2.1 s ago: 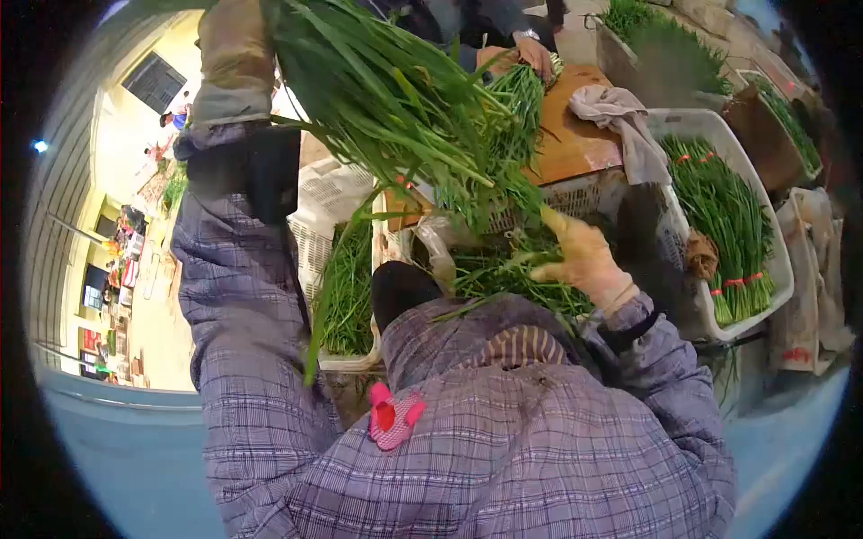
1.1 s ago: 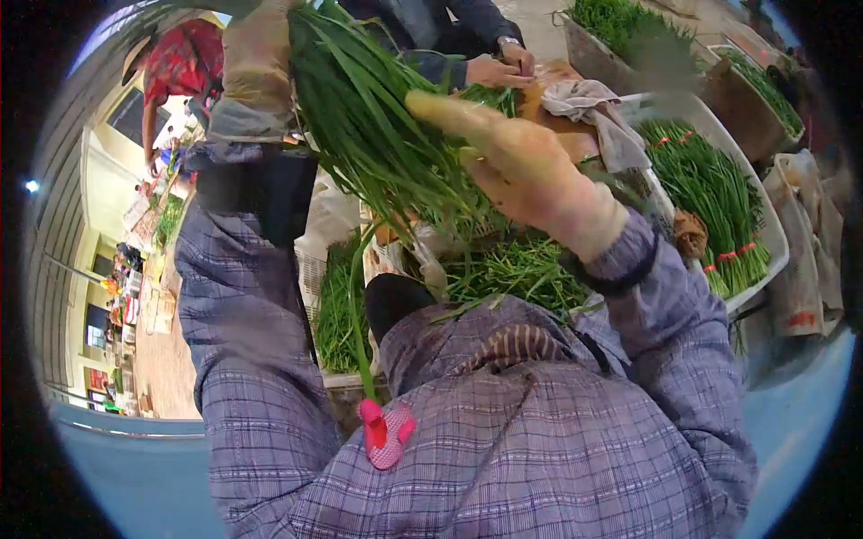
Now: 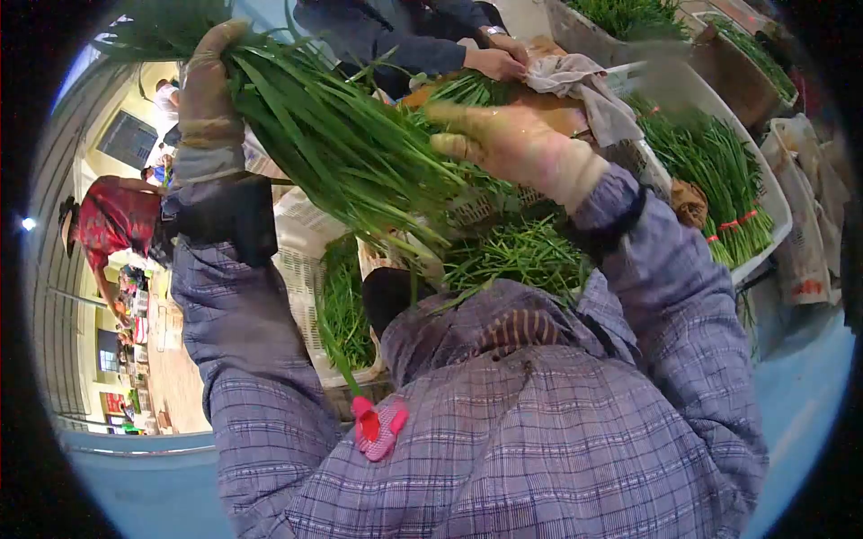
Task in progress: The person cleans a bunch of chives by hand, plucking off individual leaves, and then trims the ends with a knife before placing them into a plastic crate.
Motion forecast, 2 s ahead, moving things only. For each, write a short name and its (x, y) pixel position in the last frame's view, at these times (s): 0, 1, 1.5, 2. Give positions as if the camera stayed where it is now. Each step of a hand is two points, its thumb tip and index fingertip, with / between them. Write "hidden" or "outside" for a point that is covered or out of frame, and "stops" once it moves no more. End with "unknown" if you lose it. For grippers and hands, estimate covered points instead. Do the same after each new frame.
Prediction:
left hand: (230, 24)/(245, 26) (198, 28)/(220, 26) (224, 24)/(242, 20) (237, 25)/(246, 17)
right hand: (444, 151)/(438, 124) (502, 248)/(523, 238) (490, 176)/(486, 166) (509, 187)/(520, 159)

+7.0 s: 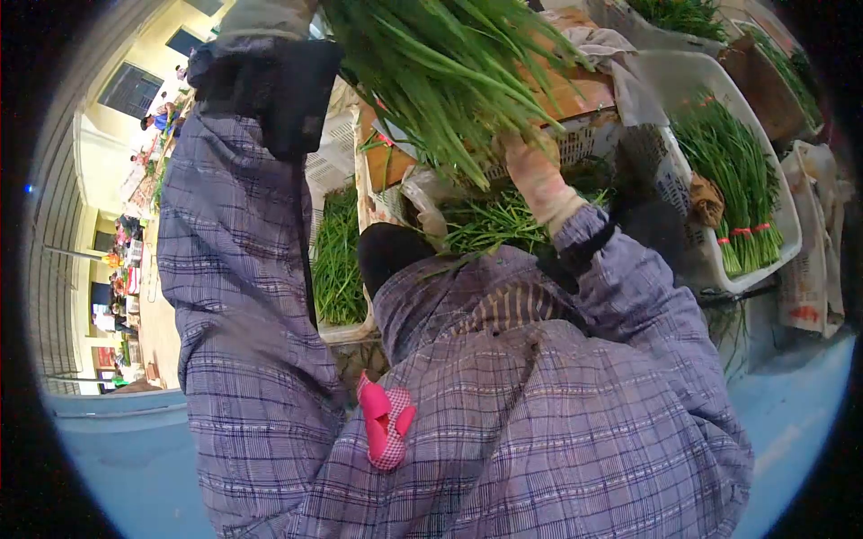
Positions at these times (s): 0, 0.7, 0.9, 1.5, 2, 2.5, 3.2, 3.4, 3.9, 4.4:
bunch of green chives: (418, 61) (380, 46) (371, 54) (372, 77) (341, 87) (342, 94) (331, 127) (337, 126) (344, 129) (338, 131)
left hand: outside outside outside outside (240, 7)/outside (234, 16)/(259, 15) (227, 56)/outside (238, 45)/(263, 28) (257, 44)/(262, 55) (226, 69)/(246, 53)
right hand: (500, 127)/(496, 118) (510, 129)/(509, 127) (552, 131)/(548, 133) (535, 122)/(551, 122) (549, 166)/(553, 139) (502, 187)/(513, 185) (491, 179)/(493, 167) (435, 190)/(439, 168) (449, 184)/(452, 167) (535, 180)/(528, 187)

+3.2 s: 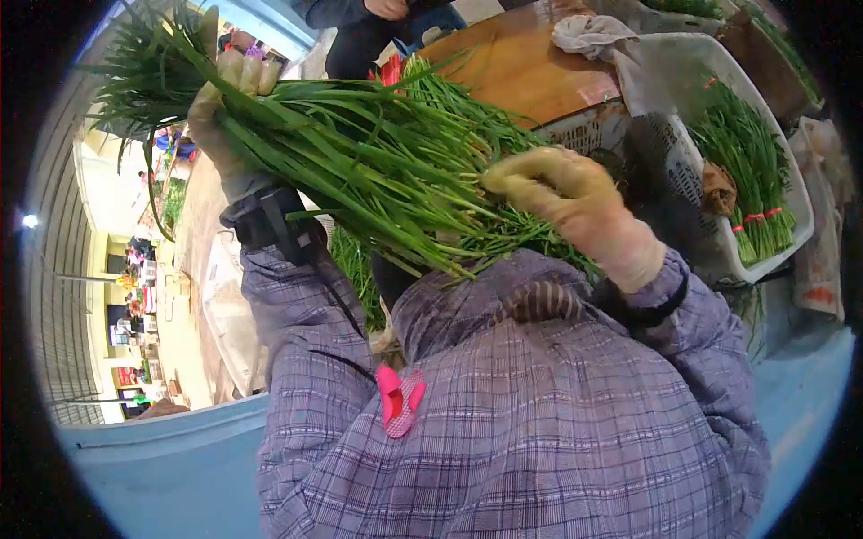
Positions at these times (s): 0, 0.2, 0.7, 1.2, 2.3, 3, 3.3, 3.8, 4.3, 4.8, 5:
bunch of green chives: (330, 151) (336, 152) (344, 154) (338, 155) (344, 151) (360, 141) (359, 146) (361, 147) (347, 135) (310, 162) (308, 178)
left hand: (210, 91)/(233, 23) (219, 81)/(244, 57) (239, 76)/(247, 85) (212, 103)/(231, 84) (241, 65)/(259, 57) (260, 67)/(274, 56) (272, 73)/(283, 56) (267, 57)/(283, 54) (232, 60)/(248, 52) (182, 107)/(204, 77) (163, 143)/(178, 63)
right hand: (501, 196)/(503, 180) (445, 212)/(447, 186) (459, 203)/(460, 183) (546, 189)/(540, 196) (483, 218)/(488, 206) (472, 197)/(480, 151) (483, 172)/(481, 169) (471, 175)/(474, 142) (513, 167)/(519, 154) (562, 206)/(569, 189) (543, 185)/(553, 190)

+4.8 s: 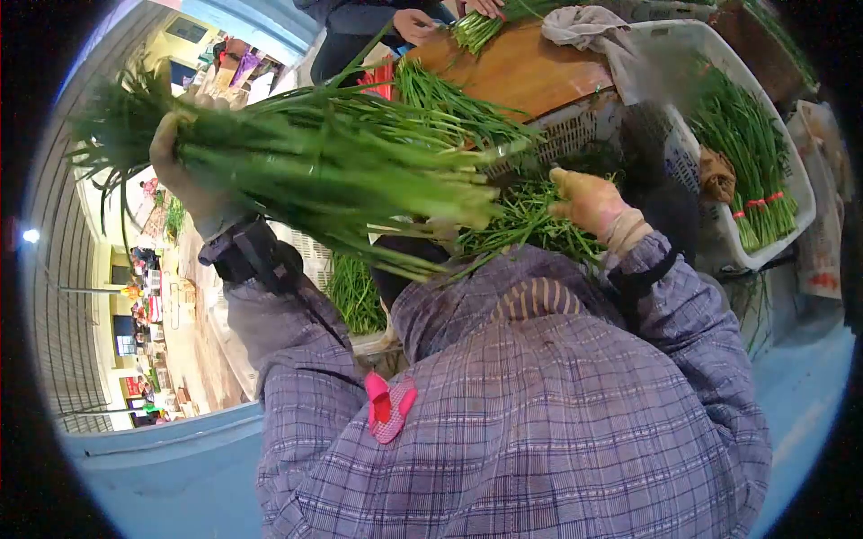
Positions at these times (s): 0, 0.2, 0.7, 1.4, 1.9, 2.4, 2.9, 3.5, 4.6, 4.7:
bunch of green chives: (297, 164) (294, 180) (319, 182) (307, 193) (303, 193) (309, 201) (311, 204) (323, 195) (337, 189) (338, 188)
left hand: (170, 119)/(191, 88) (153, 154)/(165, 77) (167, 165)/(179, 70) (152, 189)/(168, 181) (164, 182)/(175, 177) (161, 196)/(176, 186) (179, 191)/(198, 187) (222, 160)/(249, 164) (258, 122)/(280, 126) (260, 127)/(279, 130)
right hand: (555, 198)/(561, 180) (532, 176)/(542, 182) (467, 149)/(495, 150) (484, 154)/(486, 135) (512, 186)/(519, 177) (489, 156)/(491, 147) (480, 147)/(485, 129) (477, 135)/(473, 128) (410, 111)/(406, 140) (428, 101)/(418, 124)

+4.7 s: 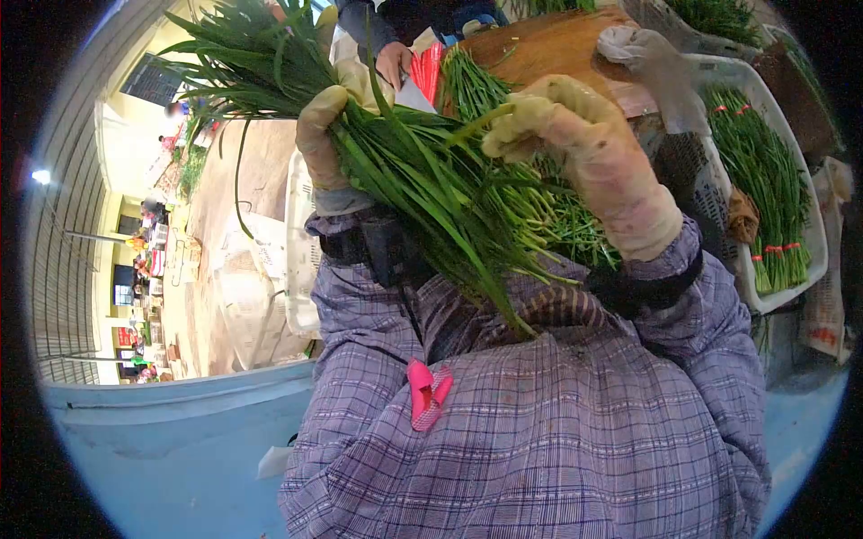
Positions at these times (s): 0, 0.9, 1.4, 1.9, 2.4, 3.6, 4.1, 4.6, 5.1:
bunch of green chives: (405, 168) (407, 169) (392, 171) (388, 166) (386, 166) (389, 174) (378, 175) (379, 180) (377, 185)
single chive leaf: hidden hidden hidden hidden hidden (609, 143) (636, 173) hidden hidden
left hand: (330, 88)/(349, 96) (327, 88)/(355, 98) (289, 110)/(304, 83) (290, 107)/(293, 45) (293, 106)/(318, 95) (285, 120)/(297, 128) (255, 132)/(275, 130) (268, 122)/(293, 108) (262, 128)/(281, 122)
right hand: (527, 101)/(508, 121) (518, 94)/(505, 96) (571, 193)/(571, 189) (494, 233)/(491, 207) (499, 189)/(503, 177) (684, 141)/(669, 128) (678, 154)/(665, 144) (537, 229)/(535, 189) (553, 195)/(550, 199)

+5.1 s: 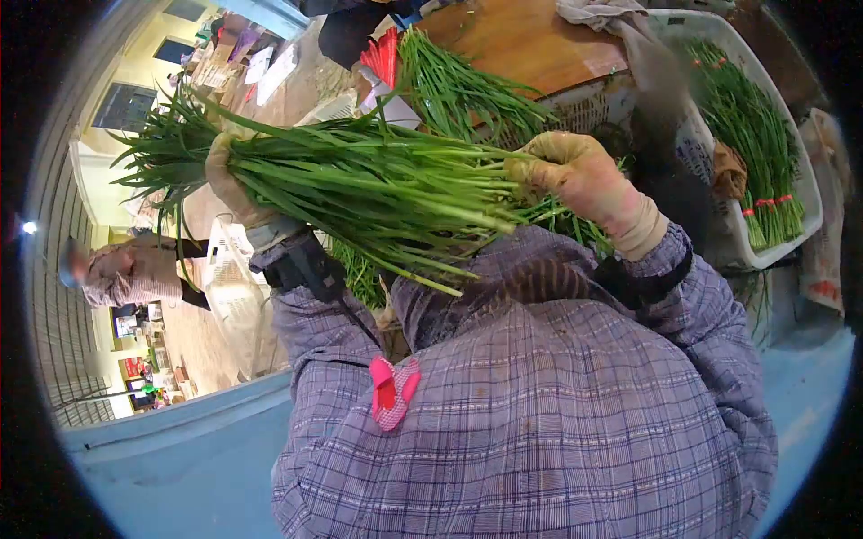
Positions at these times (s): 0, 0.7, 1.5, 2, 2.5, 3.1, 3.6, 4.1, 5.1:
bunch of green chives: (337, 182) (327, 185) (328, 185) (332, 181) outside (504, 89) (445, 101) (414, 235) (400, 253)
left hand: (217, 146)/(234, 136) (202, 161)/(211, 149) (199, 161)/(196, 90) (202, 153)/(212, 94) (429, 22)/outside (541, 200)/(593, 205) (482, 214)/(470, 153) (395, 303)/(374, 257) (393, 319)/(382, 290)
right hand: (517, 168)/(516, 172) (579, 186)/(574, 164) (544, 184)/(539, 175) (598, 118)/(580, 109) (527, 77)/(442, 190) (540, 107)/(496, 125) (441, 190)/(435, 152) (516, 263)/(502, 250) (734, 108)/(725, 101)

